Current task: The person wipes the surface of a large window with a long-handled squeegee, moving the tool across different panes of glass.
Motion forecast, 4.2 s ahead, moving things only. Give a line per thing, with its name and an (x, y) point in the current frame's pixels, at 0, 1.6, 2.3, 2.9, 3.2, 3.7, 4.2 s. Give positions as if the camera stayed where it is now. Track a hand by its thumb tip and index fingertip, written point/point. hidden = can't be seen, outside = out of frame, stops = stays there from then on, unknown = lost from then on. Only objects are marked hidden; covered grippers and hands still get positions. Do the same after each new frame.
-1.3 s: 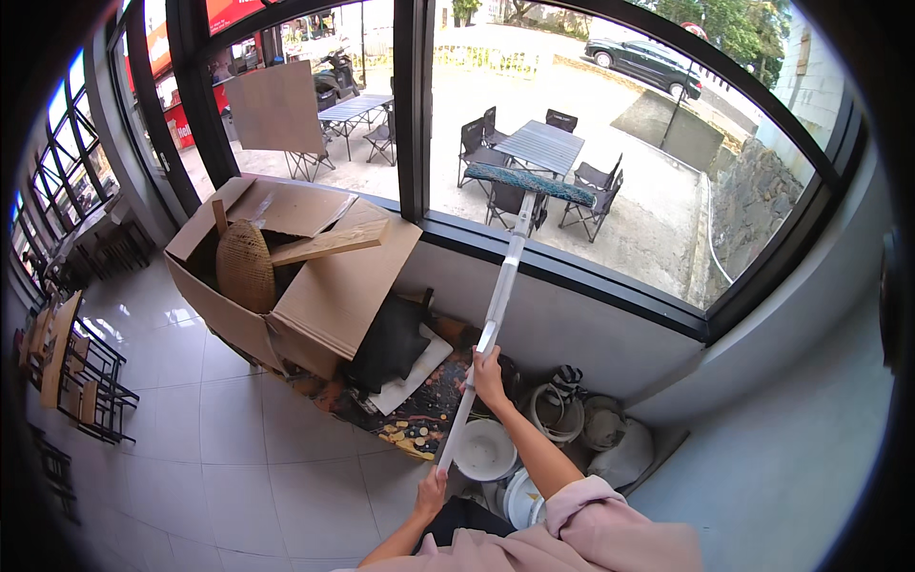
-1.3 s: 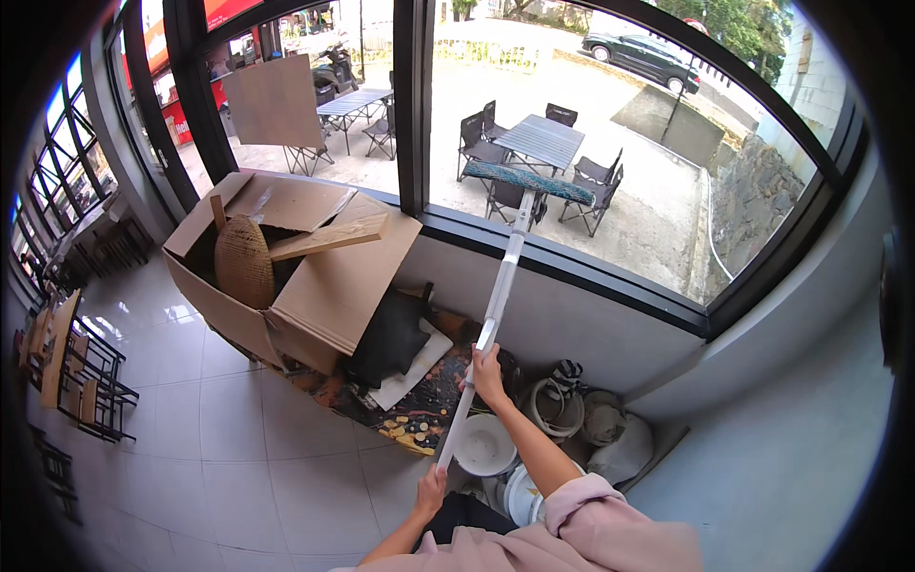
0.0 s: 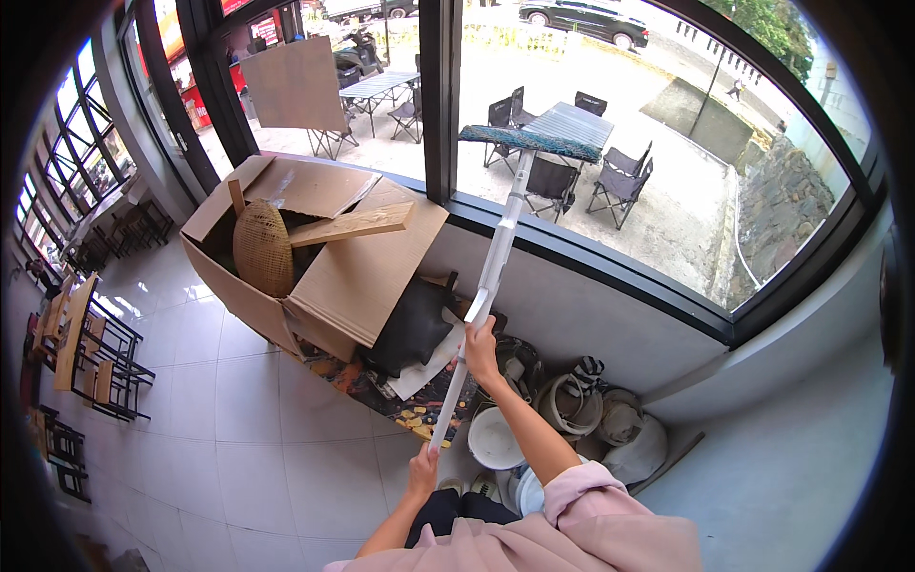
long white-handled window squeegee with blue pad: (488, 283) (475, 331) (631, 229) (672, 201) (667, 205) (622, 266) (586, 323)
left hand: (436, 446)/(435, 451) (397, 473)/(391, 476) (511, 410)/(503, 409) (568, 390)/(558, 392) (574, 392)/(565, 393) (535, 436)/(525, 436) (505, 474)/(497, 476)
right hand: (470, 320)/(477, 323) (448, 359)/(451, 367) (602, 273)/(598, 283) (646, 249)/(644, 248) (649, 248)/(645, 255) (598, 312)/(597, 316) (562, 361)/(563, 369)

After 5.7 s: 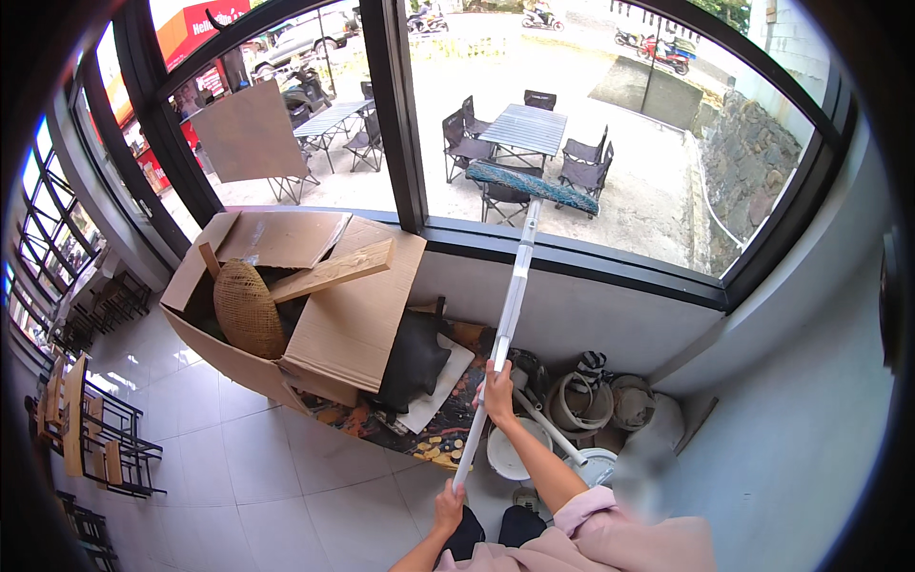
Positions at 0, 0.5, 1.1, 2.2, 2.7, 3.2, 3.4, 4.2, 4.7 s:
long white-handled window squeegee with blue pad: (508, 323) (494, 340) (482, 350) (717, 242) (706, 223) (684, 221) (667, 252) (619, 340) (604, 359)
left hand: (462, 485)/(456, 488) (449, 487)/(444, 490) (436, 500)/(432, 504) (624, 383)/(619, 399) (642, 370)/(635, 385) (638, 364)/(632, 379) (627, 388)/(621, 402) (579, 458)/(577, 473) (567, 474)/(565, 488)
right hand: (489, 361)/(492, 367) (473, 375)/(477, 383) (460, 385)/(466, 392) (699, 272)/(691, 278) (694, 265)/(686, 273) (678, 262)/(671, 271) (661, 294)/(654, 300) (611, 377)/(606, 381) (594, 394)/(592, 398)

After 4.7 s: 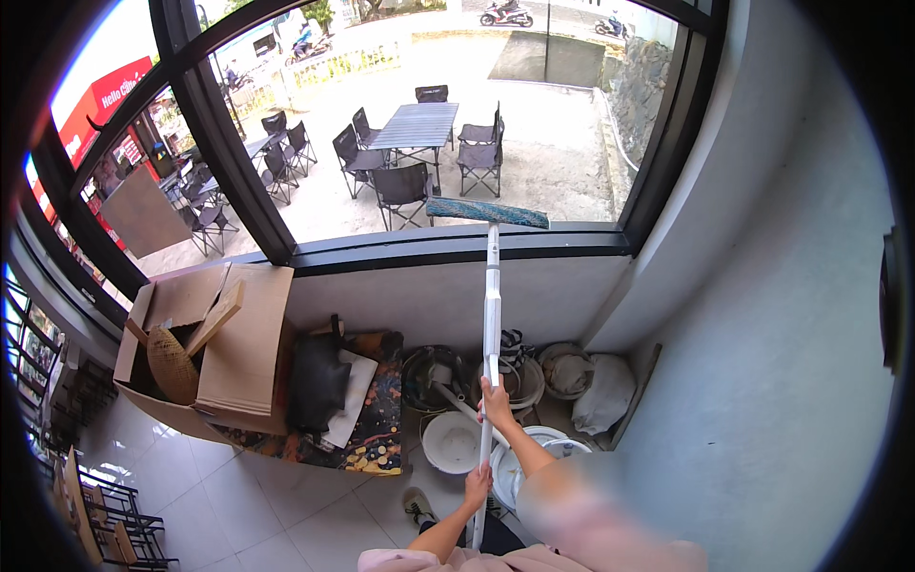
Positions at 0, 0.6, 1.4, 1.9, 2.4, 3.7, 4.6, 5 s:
long white-handled window squeegee with blue pad: (492, 339) (468, 323) (457, 347) (472, 357) (548, 275) (565, 246) (591, 212) (576, 255)
left hand: (486, 462)/(491, 476) (472, 453)/(478, 468) (467, 464)/(477, 479) (474, 476)/(480, 491) (523, 415)/(526, 430) (535, 378)/(530, 389) (555, 344)/(549, 354) (536, 378)/(528, 385)
right hand: (483, 378)/(488, 381) (460, 369)/(466, 374) (450, 386)/(460, 391) (465, 397)/(470, 401) (538, 321)/(537, 328) (557, 283)/(549, 291) (588, 245)/(570, 267) (572, 286)/(552, 307)

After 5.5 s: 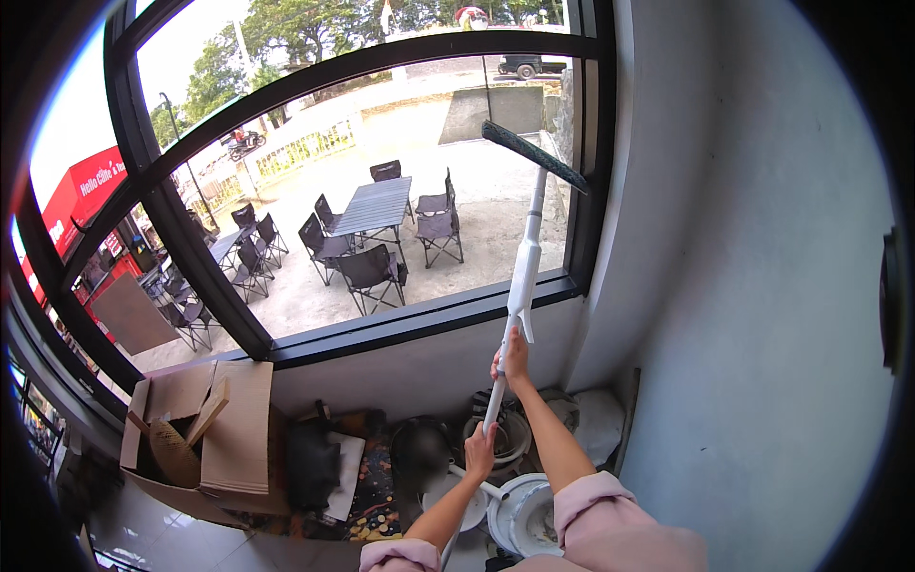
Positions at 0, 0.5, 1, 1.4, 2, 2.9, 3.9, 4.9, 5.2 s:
long white-handled window squeegee with blue pad: (520, 297) (501, 351) (520, 306) (499, 324) (463, 346) (455, 298) (483, 308) (472, 387) (474, 385)
left hand: (494, 423)/(488, 431) (467, 464)/(460, 470) (480, 436)/(470, 444) (456, 447)/(446, 456) (439, 475)/(437, 482) (463, 425)/(471, 441) (479, 440)/(485, 456) (477, 494)/(486, 507) (478, 492)/(487, 503)
right hand: (516, 328)/(503, 337) (495, 376)/(483, 392) (517, 339)/(496, 363) (491, 354)/(472, 375) (458, 382)/(448, 396) (450, 335)/(452, 343) (478, 350)/(475, 359) (465, 417)/(466, 426) (467, 416)/(467, 422)

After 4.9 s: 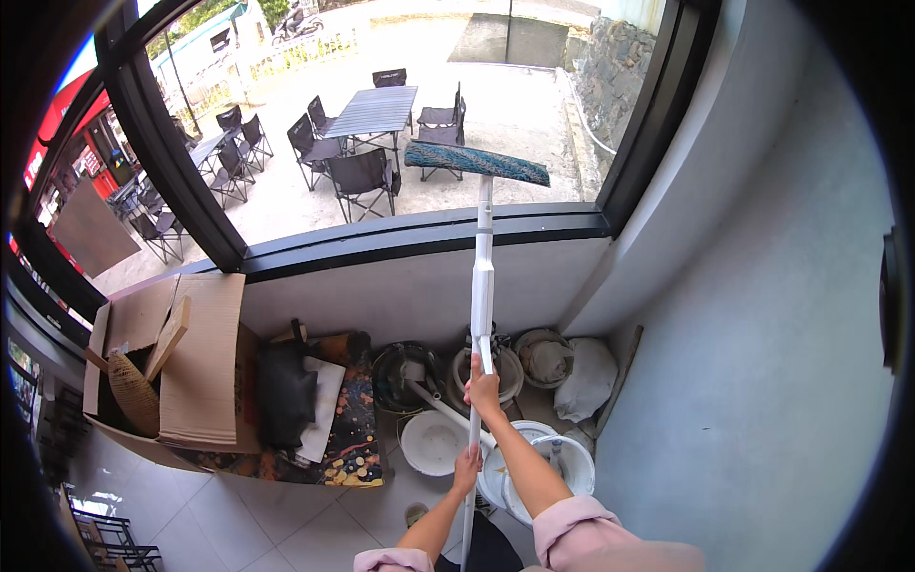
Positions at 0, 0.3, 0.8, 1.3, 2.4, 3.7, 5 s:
long white-handled window squeegee with blue pad: (482, 319) (486, 317) (477, 330) (503, 320) (492, 331) (440, 323) (464, 353)
left hand: (474, 443)/(480, 458) (475, 442)/(481, 454) (466, 435)/(473, 441) (482, 430)/(484, 433) (475, 458)/(469, 449) (411, 481)/(412, 474) (460, 482)/(455, 474)
right hand: (475, 356)/(472, 364) (478, 354)/(474, 360) (472, 361)/(468, 365) (500, 351)/(490, 363) (477, 371)/(480, 377) (408, 362)/(432, 350) (463, 352)/(455, 369)

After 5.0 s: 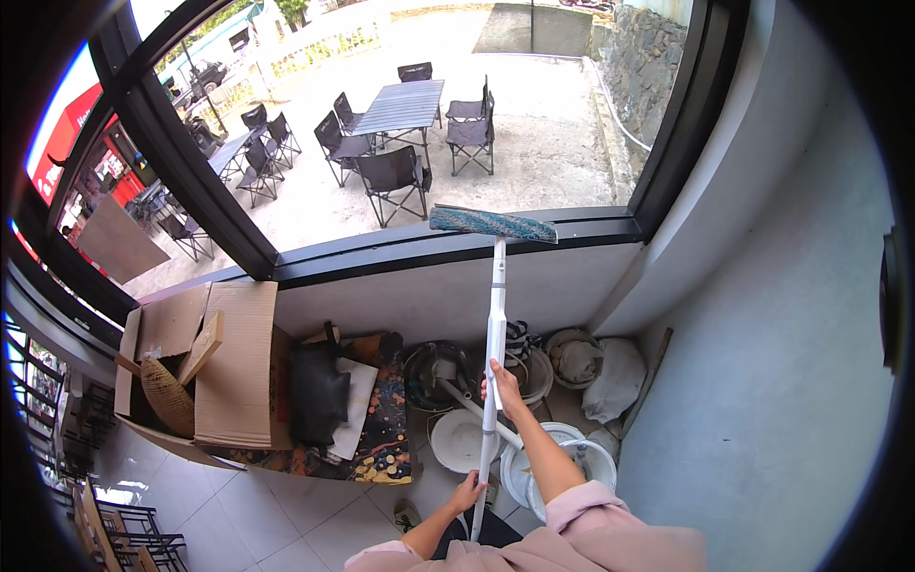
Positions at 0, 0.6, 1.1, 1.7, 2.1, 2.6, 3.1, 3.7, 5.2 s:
long white-handled window squeegee with blue pad: (495, 357) (505, 324) (485, 355) (493, 338) (452, 350) (319, 383) (201, 384) hidden outside
left hand: (486, 482)/(481, 474) (484, 452)/(476, 441) (471, 475)/(463, 467) (472, 470)/(469, 456) (433, 481)/(431, 466) (389, 512)/(370, 500) (338, 526)/(317, 515) (272, 525)/(281, 516) (351, 436)/(360, 433)
right hand: (493, 359)/(485, 374) (509, 328)/(493, 340) (487, 354)/(473, 368) (484, 354)/(479, 363) (411, 396)/(432, 381) (255, 466)/(323, 433) (200, 442)/(213, 421) (38, 291)/(58, 278) outside

